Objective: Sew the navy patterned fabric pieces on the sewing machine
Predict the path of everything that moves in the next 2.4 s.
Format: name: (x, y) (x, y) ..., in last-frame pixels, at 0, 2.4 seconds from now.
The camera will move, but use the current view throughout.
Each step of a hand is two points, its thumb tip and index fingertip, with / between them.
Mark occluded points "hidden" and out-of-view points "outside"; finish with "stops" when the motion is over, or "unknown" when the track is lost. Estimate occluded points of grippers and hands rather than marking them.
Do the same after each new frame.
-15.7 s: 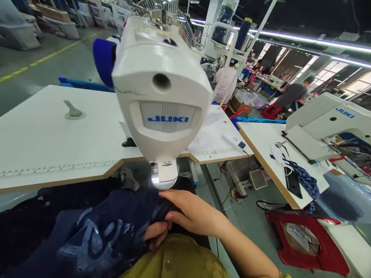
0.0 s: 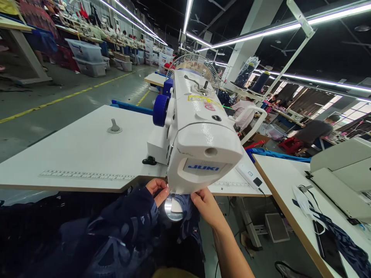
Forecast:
navy patterned fabric garment: (125, 233) (108, 259)
left hand: (168, 189)/(166, 189) (172, 221)/(179, 255)
right hand: (192, 194)/(192, 192) (184, 234)/(181, 228)

